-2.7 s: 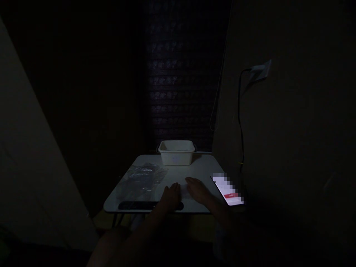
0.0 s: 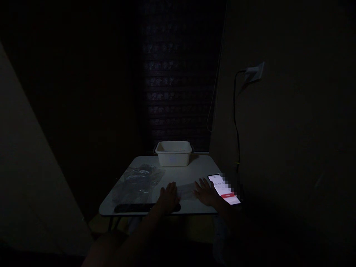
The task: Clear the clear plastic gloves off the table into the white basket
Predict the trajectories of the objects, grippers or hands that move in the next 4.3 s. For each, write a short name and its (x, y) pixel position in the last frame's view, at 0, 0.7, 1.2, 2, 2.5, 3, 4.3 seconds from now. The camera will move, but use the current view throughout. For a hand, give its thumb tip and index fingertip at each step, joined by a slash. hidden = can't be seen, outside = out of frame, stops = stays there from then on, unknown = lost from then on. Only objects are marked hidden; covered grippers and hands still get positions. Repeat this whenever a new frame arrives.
folded clear plastic glove: (186, 191) (182, 188) (185, 187) (185, 189) (187, 195) (186, 192) (183, 183)
left hand: (179, 198)/(177, 188) (175, 193)/(172, 192) (181, 199)/(182, 195) (186, 216)/(186, 196) (182, 209)/(183, 208) (180, 198)/(180, 199) (178, 186)/(179, 187)
right hand: (193, 192)/(195, 183) (192, 192)/(195, 182) (196, 188)/(196, 190) (197, 188)/(197, 191) (198, 187)/(198, 191) (194, 180)/(196, 197) (186, 186)/(186, 186)

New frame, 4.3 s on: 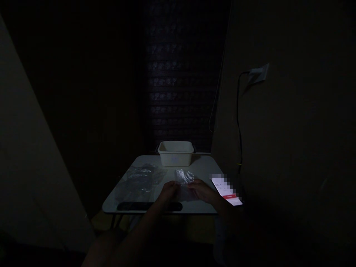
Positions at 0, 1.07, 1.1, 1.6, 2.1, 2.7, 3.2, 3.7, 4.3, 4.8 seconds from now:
left hand: (181, 186)/(181, 187) (179, 186)/(180, 184) (179, 186)/(180, 184) (179, 184)/(181, 180) (176, 180)/(180, 179) (177, 182)/(175, 176) (188, 198)/(183, 185) (195, 209)/(188, 187) (196, 209)/(189, 187) (195, 205)/(185, 188)
right hand: (188, 186)/(188, 186) (186, 185)/(183, 184) (186, 185)/(183, 184) (187, 185)/(188, 184) (191, 185)/(186, 179) (189, 184)/(189, 178) (194, 187)/(189, 180) (186, 194)/(182, 187) (185, 194)/(182, 186) (192, 189)/(190, 182)

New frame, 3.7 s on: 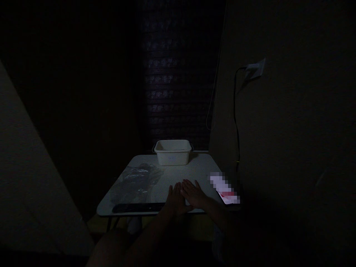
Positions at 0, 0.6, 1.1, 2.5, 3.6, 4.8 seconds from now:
right hand: (183, 194)/(179, 187) (183, 194)/(179, 185) (189, 189)/(187, 181) (186, 191)/(184, 182) (186, 189)/(182, 180) (183, 193)/(180, 184)

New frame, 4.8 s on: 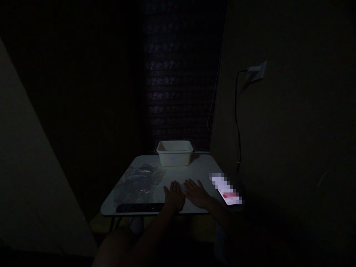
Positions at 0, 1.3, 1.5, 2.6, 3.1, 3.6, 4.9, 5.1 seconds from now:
folded clear plastic glove: (183, 188) (187, 187) (189, 189) (194, 205) (184, 183) (187, 175) (182, 155) (181, 157)
left hand: (184, 193)/(180, 184) (184, 193)/(180, 184) (184, 192)/(180, 186) (189, 216)/(191, 213) (175, 181)/(176, 182) (178, 175)/(180, 172) (169, 166)/(168, 164) (169, 167)/(168, 165)
right hand: (185, 194)/(183, 185) (193, 189)/(191, 181) (196, 188)/(195, 179) (194, 174)/(193, 168) (184, 183)/(182, 179) (188, 172)/(187, 174) (186, 150)/(185, 151) (183, 153)/(182, 155)

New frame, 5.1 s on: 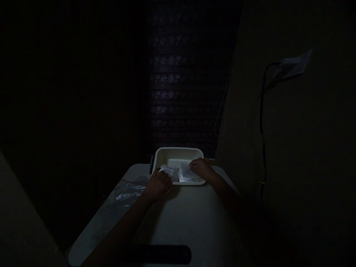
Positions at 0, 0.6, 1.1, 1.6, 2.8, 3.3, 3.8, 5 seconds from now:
folded clear plastic glove: (189, 173) (189, 165) stops
loose clear plastic glove: (128, 197) (128, 197) (128, 197) (128, 197) (128, 197) (137, 206) (143, 204) (188, 201)
left hand: (172, 186)/(171, 183) (172, 178)/(171, 175) (171, 175)/(173, 167) (157, 178)/(158, 167) unknown
right hand: (191, 167)/(190, 168) (198, 164)/(193, 162) (191, 166)/(189, 171) (196, 164)/(193, 160) (192, 213)/(189, 212) (194, 213)/(191, 209) (200, 215)/(198, 211) (207, 191)/(204, 192)

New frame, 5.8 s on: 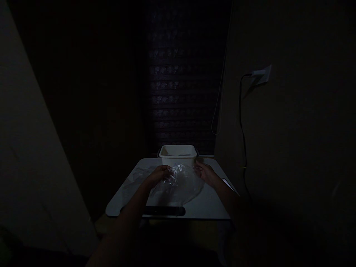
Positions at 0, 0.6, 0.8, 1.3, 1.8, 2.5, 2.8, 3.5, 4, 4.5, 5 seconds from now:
loose clear plastic glove: (179, 183) (181, 186) (181, 186) (179, 187) (182, 183) (181, 181) (178, 183) (183, 186) (178, 186) (179, 186) (185, 172)
left hand: (172, 172)/(173, 173) (174, 173)/(173, 175) (174, 173)/(172, 176) (167, 175)/(165, 177) (163, 163)/(162, 164) (166, 162)/(165, 162) (159, 165)/(158, 165) (180, 174)/(184, 170) (174, 168)/(176, 168) (169, 168)/(168, 168) (173, 161)/(174, 160)
right hand: (196, 164)/(195, 166) (202, 167)/(202, 167) (203, 165)/(203, 166) (201, 169)/(202, 169) (204, 168)/(205, 168) (204, 176)/(203, 177) (196, 183)/(197, 184) (187, 178)/(184, 179) (191, 181)/(191, 184) (193, 173)/(193, 174) (201, 164)/(202, 164)

